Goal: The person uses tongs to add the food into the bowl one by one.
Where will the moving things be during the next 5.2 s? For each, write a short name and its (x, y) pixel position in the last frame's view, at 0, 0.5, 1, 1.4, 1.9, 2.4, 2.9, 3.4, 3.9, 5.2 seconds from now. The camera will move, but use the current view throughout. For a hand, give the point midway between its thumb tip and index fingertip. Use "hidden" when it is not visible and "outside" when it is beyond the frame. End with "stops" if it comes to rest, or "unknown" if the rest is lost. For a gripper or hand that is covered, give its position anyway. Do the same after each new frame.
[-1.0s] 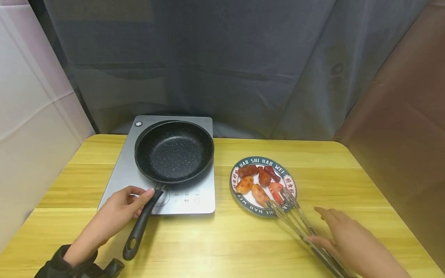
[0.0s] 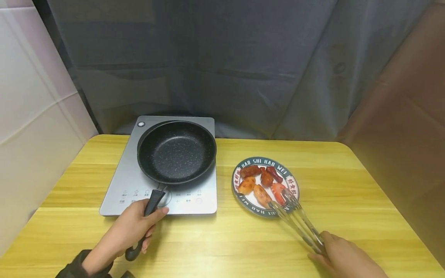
metal tongs: (299, 222) (300, 198) (306, 177) (299, 175) (297, 176) (294, 178) (297, 175) (294, 176) (292, 178) (287, 175)
dark red meat piece: (275, 174) (275, 174) (275, 174) (275, 174) (275, 174) (275, 174) (275, 174) (275, 174) (272, 171) (266, 167)
left hand: (168, 215) (166, 210) (162, 206) (160, 201) stops
right hand: (321, 253) (325, 220) (324, 190) (314, 183) (313, 190) (314, 193) (318, 189) (314, 188) (311, 190) (304, 188)

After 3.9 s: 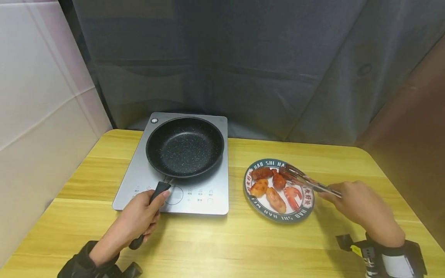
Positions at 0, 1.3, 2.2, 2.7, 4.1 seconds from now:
metal tongs: (313, 184) (308, 181) (284, 158) (253, 142) (211, 136)
dark red meat piece: (286, 174) (280, 170) (258, 148) (227, 134) (191, 134)
right hand: (327, 196) (320, 193) (310, 172) (278, 154) (232, 145)

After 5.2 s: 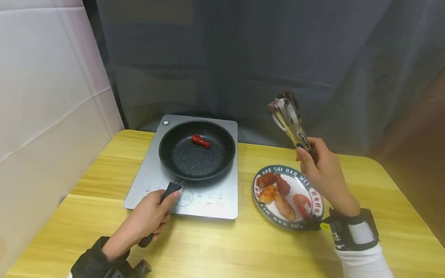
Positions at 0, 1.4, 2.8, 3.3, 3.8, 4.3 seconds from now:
metal tongs: (293, 126) (303, 192) (305, 191) (307, 191) (308, 191) (311, 187)
right hand: (304, 150) (317, 203) (317, 198) (319, 200) (320, 201) (323, 195)

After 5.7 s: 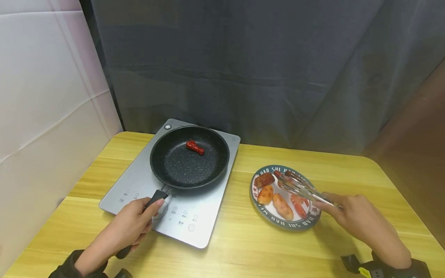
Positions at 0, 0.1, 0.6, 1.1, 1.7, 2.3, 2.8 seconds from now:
metal tongs: (310, 192) (310, 192) (304, 190) (300, 188) (281, 175) (248, 164) (220, 160)
orange-brown chicken drumstick: (285, 181) (284, 181) (279, 177) (273, 174) (254, 164) (221, 157) (199, 155)
right hand: (321, 200) (321, 200) (316, 196) (312, 193) (295, 182) (261, 175) (233, 167)

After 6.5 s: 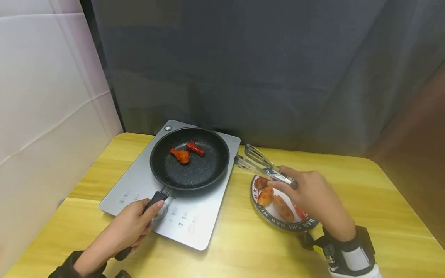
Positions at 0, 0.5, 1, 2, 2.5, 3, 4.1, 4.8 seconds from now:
metal tongs: (268, 168) (292, 175) (317, 203) (326, 213) (325, 209) (327, 210) (323, 197) (283, 181)
pink shrimp: (300, 212) (300, 212) (300, 212) (300, 212) (301, 199) (300, 198) (291, 182) (252, 168)
right hand: (280, 178) (303, 185) (328, 210) (340, 221) (337, 216) (341, 220) (337, 211) (302, 192)

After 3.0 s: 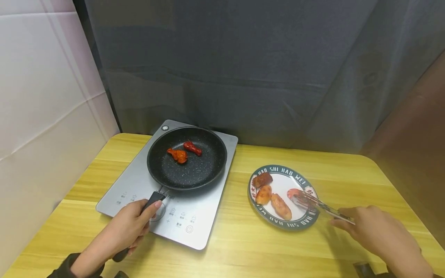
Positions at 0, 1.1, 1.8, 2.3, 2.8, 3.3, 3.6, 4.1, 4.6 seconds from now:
metal tongs: (324, 208) (321, 194) (280, 180) (258, 170) (239, 159) (228, 159) (224, 160) stops
pink shrimp: (298, 196) (288, 180) (249, 166) (226, 162) (211, 156) (205, 159) (205, 163) stops
right hand: (339, 217) (334, 208) (300, 190) (275, 183) (259, 172) (246, 169) (240, 168) (237, 164) (236, 165)

